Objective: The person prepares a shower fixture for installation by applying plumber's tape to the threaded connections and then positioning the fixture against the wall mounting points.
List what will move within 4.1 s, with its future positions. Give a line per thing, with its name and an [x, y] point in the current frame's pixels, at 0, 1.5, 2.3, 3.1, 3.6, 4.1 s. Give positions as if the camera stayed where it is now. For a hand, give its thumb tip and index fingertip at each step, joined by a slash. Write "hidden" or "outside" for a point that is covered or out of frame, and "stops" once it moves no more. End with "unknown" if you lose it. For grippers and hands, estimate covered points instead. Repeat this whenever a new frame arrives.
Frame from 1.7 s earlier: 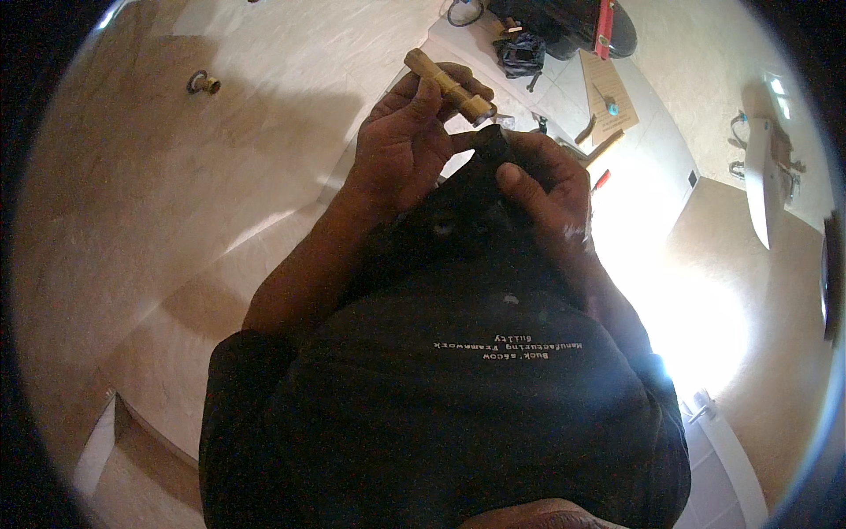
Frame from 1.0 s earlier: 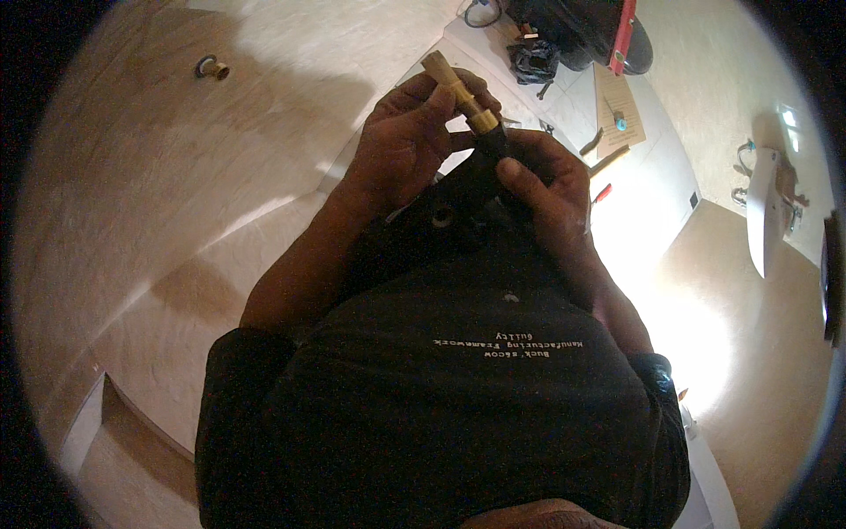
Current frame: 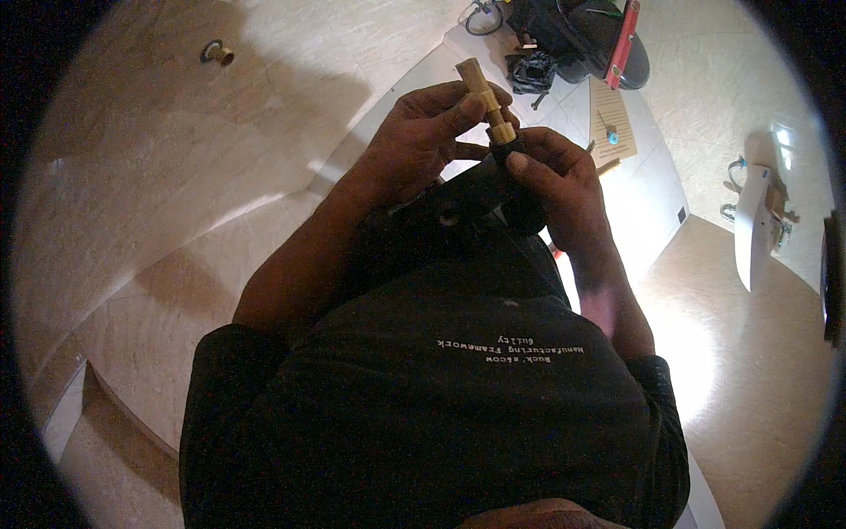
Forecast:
black shower mixer faucet: [453, 205] [450, 209] [451, 214] [452, 228] [448, 236] [447, 235]
brass pipe connector: [485, 99] [481, 105] [485, 110] [487, 128] [486, 139] [480, 137]
left hand: [483, 99]/[499, 103] [476, 103]/[497, 107] [482, 111]/[499, 113] [489, 121]/[506, 129] [493, 139]/[506, 145] [490, 136]/[502, 147]
right hand: [514, 159]/[505, 145] [513, 149]/[494, 139] [517, 147]/[491, 142] [511, 171]/[498, 152] [502, 188]/[499, 179] [499, 183]/[488, 158]

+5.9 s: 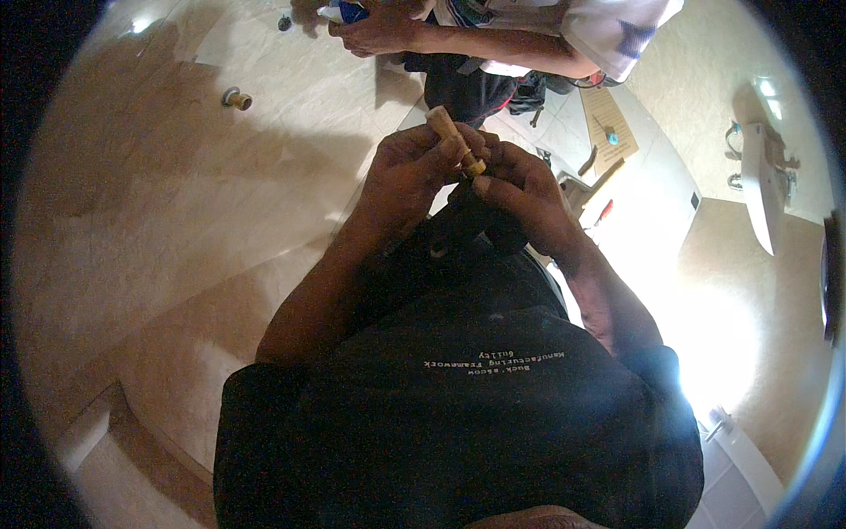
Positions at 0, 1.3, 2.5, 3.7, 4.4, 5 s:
black shower mixer faucet: [447, 231] [448, 248] [445, 245] [442, 240] [434, 238] [417, 231]
brass pipe connector: [456, 140] [462, 154] [460, 153] [455, 147] [446, 147] [432, 142]
left hand: [461, 137]/[479, 143] [471, 157]/[484, 158] [466, 149]/[478, 162] [464, 147]/[479, 155] [452, 166]/[468, 148] [422, 129]/[450, 135]
right hand: [484, 173]/[459, 152] [489, 188]/[468, 164] [491, 179]/[468, 165] [483, 182]/[469, 175] [467, 181]/[461, 175] [457, 168]/[441, 156]

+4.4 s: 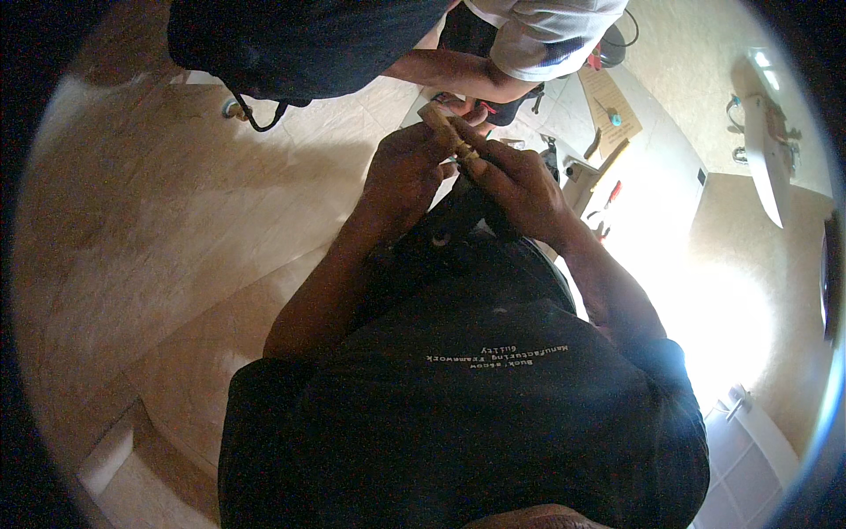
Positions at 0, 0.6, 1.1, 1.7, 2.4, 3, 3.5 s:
black shower mixer faucet: [446, 225] [429, 218] [435, 221] [486, 251] [424, 215] [387, 204] [382, 194]
brass pipe connector: [451, 134] [436, 130] [428, 133] [454, 181] [399, 134] [366, 137] [360, 129]
left hand: [458, 152]/[473, 133] [425, 117]/[454, 122] [429, 134]/[441, 135] [416, 173]/[443, 148] [323, 197]/[333, 175] [333, 218]/[364, 217] [353, 212]/[364, 218]
right hand: [475, 166]/[468, 160] [463, 154]/[446, 143] [453, 168]/[443, 146] [491, 200]/[468, 186] [446, 177]/[447, 163] [400, 167]/[412, 174] [409, 171]/[407, 146]

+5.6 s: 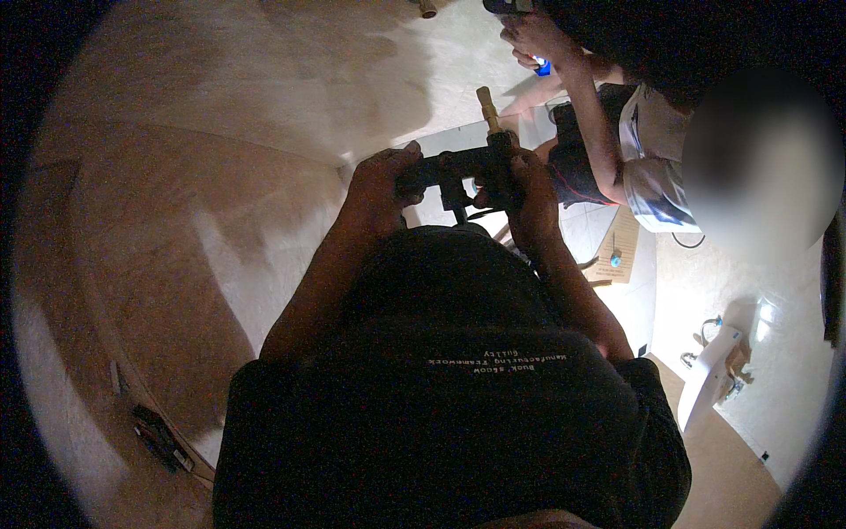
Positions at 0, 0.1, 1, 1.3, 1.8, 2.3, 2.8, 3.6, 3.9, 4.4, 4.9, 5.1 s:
black shower mixer faucet: [456, 167] [458, 165] [478, 83] [485, 60] [491, 34] [482, 27] [474, 28] [479, 32] [482, 28] [484, 23] [480, 19] [477, 19]
brass pipe connector: [489, 111] [493, 110] [515, 38] [524, 26] [522, 2] outside stops
left hand: [425, 158]/[422, 166] [425, 154]/[423, 165] [429, 83]/[435, 81] [444, 57]/[449, 59] [462, 35]/[459, 36] [449, 19]/[452, 31] [447, 28]/[440, 27] [452, 38]/[446, 34] [453, 24]/[450, 31] [456, 19]/[457, 24] [449, 14]/[450, 21] [451, 18]/[444, 19]
right hand: [518, 157]/[494, 153] [515, 158]/[496, 153] [527, 82]/[523, 81] [527, 64]/[530, 64] [532, 36]/[530, 37] [519, 29]/[520, 32] [512, 27]/[515, 30] [519, 30]/[518, 32] [520, 28]/[518, 27] [521, 20]/[520, 23] stops

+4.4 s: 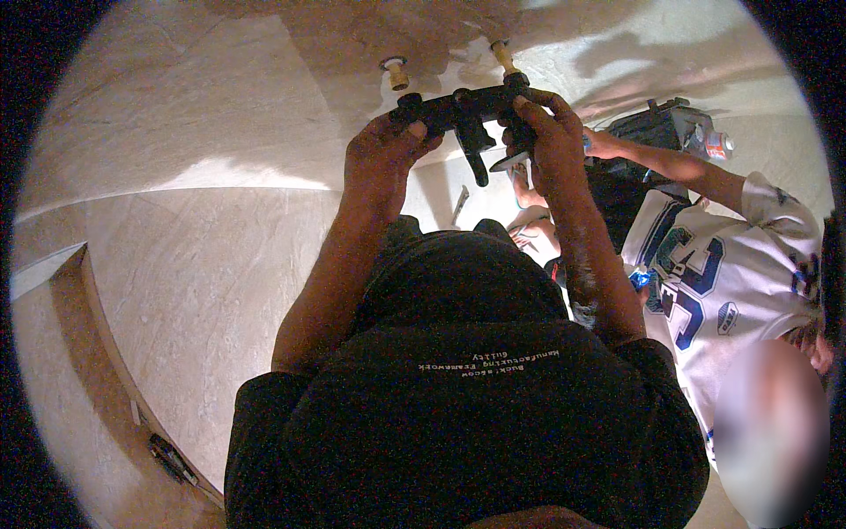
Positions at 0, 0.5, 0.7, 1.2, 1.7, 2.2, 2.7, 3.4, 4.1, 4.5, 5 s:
black shower mixer faucet: [465, 110] [460, 103] [454, 102] [457, 89] [450, 80] [443, 74] [440, 85] [447, 97] [456, 88] [454, 90] [459, 85]
brass pipe connector: [505, 58] [504, 54] [501, 55] [501, 43] [493, 36] [486, 31] [487, 40] [493, 54] [497, 49] [495, 48] [503, 46]
left hand: [420, 119]/[427, 114] [410, 110]/[418, 109] [414, 114]/[409, 105] [415, 104]/[412, 93] [411, 99]/[412, 94] [389, 73]/[404, 77] [385, 73]/[399, 77] [388, 87]/[401, 87] [398, 76]/[411, 78] [393, 71]/[411, 77] [409, 65]/[418, 75]
right hand: [519, 100]/[519, 96] [513, 97]/[514, 93] [510, 96]/[511, 92] [512, 80]/[512, 78] [505, 71]/[505, 68] [496, 67]/[498, 65] [494, 78]/[496, 75] [505, 91]/[501, 83] [507, 81]/[503, 79] [505, 81]/[502, 78] [512, 82]/[509, 77]

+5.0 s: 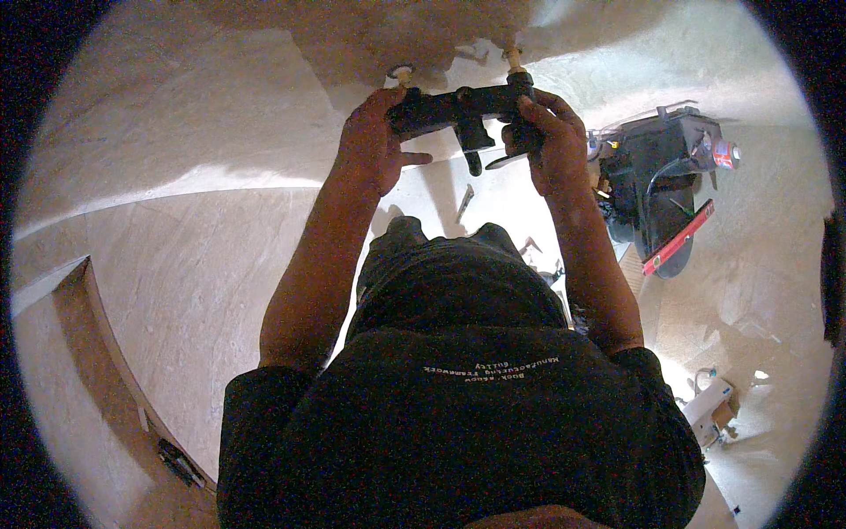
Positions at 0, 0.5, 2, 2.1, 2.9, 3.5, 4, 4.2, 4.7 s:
black shower mixer faucet: [465, 106] [463, 105] [465, 106] [464, 106] [463, 106] [463, 111] [468, 135] [427, 111] hidden
left hand: [408, 85]/[418, 93] [401, 87]/[418, 94] [399, 86]/[416, 91] [397, 86]/[414, 91] [396, 89]/[415, 92] [403, 96]/[411, 99] [430, 64]/[421, 75] [439, 67]/[442, 69] [399, 105]/[410, 92]
right hand: [524, 102]/[520, 93] [522, 100]/[517, 94] [525, 101]/[520, 94] [525, 101]/[519, 95] [523, 100]/[518, 95] [525, 106]/[518, 100] [539, 92]/[526, 95] [553, 82]/[539, 89] unknown

